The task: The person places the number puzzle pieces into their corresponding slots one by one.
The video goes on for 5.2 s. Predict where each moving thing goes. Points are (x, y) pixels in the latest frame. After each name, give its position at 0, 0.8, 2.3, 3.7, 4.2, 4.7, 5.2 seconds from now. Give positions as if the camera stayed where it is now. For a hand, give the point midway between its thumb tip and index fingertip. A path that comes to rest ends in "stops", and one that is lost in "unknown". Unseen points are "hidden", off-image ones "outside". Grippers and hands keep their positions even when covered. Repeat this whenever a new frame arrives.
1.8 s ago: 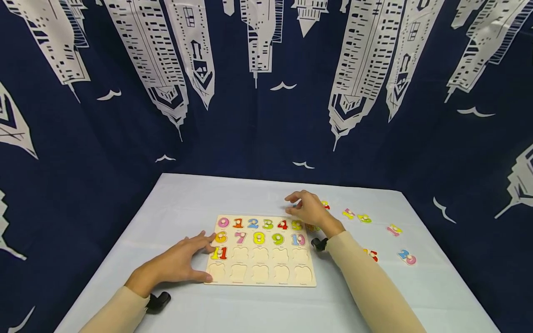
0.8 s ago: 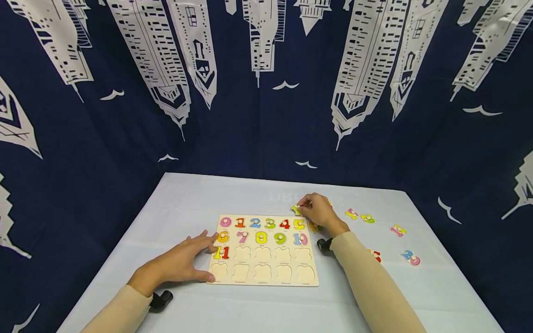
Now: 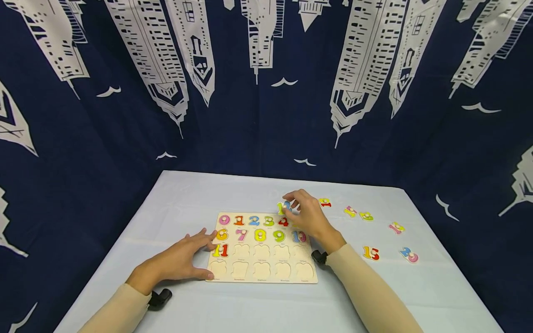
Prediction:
green and blue number 12 piece: (284, 207) (257, 231) (242, 252) stops
right hand: (289, 205) (259, 233) (248, 252) (361, 234) (392, 228) (379, 226) (372, 219)

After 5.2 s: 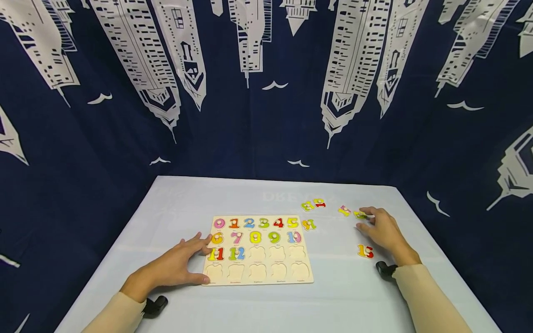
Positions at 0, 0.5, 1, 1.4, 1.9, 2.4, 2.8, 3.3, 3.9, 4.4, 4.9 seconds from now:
yellow and green number 13 piece: (308, 205) (308, 205) (308, 205) (308, 205) (307, 207) (304, 213) (286, 228) (262, 252) (255, 253) stops
right hand: (365, 218) (367, 217) (340, 210) (315, 205) (313, 205) (307, 210) (291, 226) (267, 249) (263, 252) (262, 253) (276, 251)

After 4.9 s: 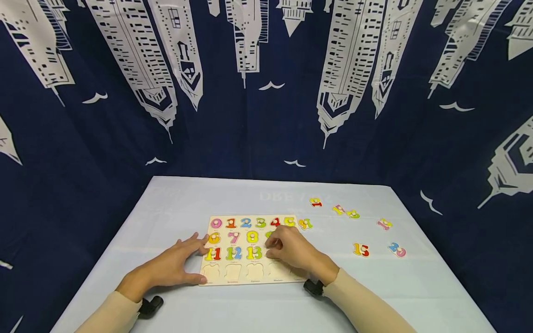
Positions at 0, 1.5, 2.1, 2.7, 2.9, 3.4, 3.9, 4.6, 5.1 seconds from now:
pink and yellow number 14 piece: (385, 224) (384, 223) (363, 220) (323, 227) (307, 235) (281, 249) (272, 252) stops
right hand: (273, 251) (388, 223) (367, 218) (327, 227) (313, 234) (288, 249) (279, 252) (280, 252) (299, 250)

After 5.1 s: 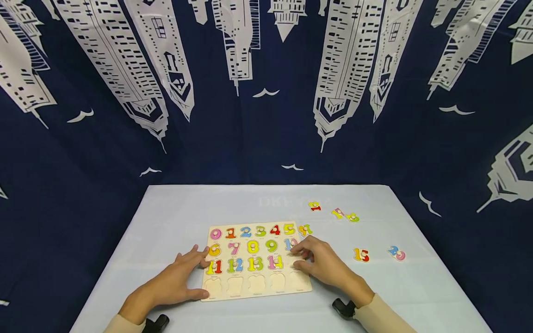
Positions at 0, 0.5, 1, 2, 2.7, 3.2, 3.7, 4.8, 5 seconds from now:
orange and red number 15 piece: (361, 255) (361, 254) (361, 253) (349, 254) (300, 259) (292, 259) stops
right hand: (299, 259) (333, 253) (362, 252) (355, 253) (307, 258) (296, 260) (297, 261) (303, 258) (307, 254)

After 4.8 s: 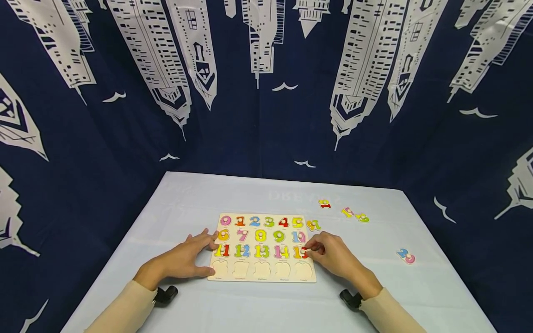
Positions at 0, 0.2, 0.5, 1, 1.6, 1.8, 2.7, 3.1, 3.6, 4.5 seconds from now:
green and orange number 16 piece: (313, 225) (313, 225) (313, 225) (313, 225) (316, 230) (315, 230) (288, 231) (242, 252) (221, 268) (220, 267)
right hand: (312, 252) (315, 248) (319, 235) (319, 225) (322, 231) (321, 230) (295, 235) (250, 255) (228, 270) (226, 268)

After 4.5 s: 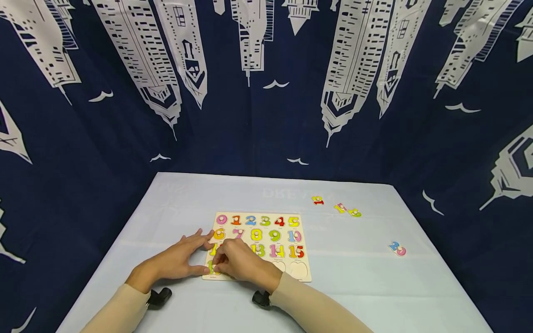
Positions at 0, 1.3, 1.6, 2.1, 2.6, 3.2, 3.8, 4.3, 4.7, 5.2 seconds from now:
yellow and pink number 17 piece: (340, 208) (340, 208) (340, 208) (340, 208) (339, 210) (330, 215) (287, 232) (248, 261) (235, 268) (235, 268)
right hand: (220, 268) (298, 221) (321, 211) (341, 207) (345, 210) (336, 214) (292, 232) (254, 259) (242, 267) (243, 263)

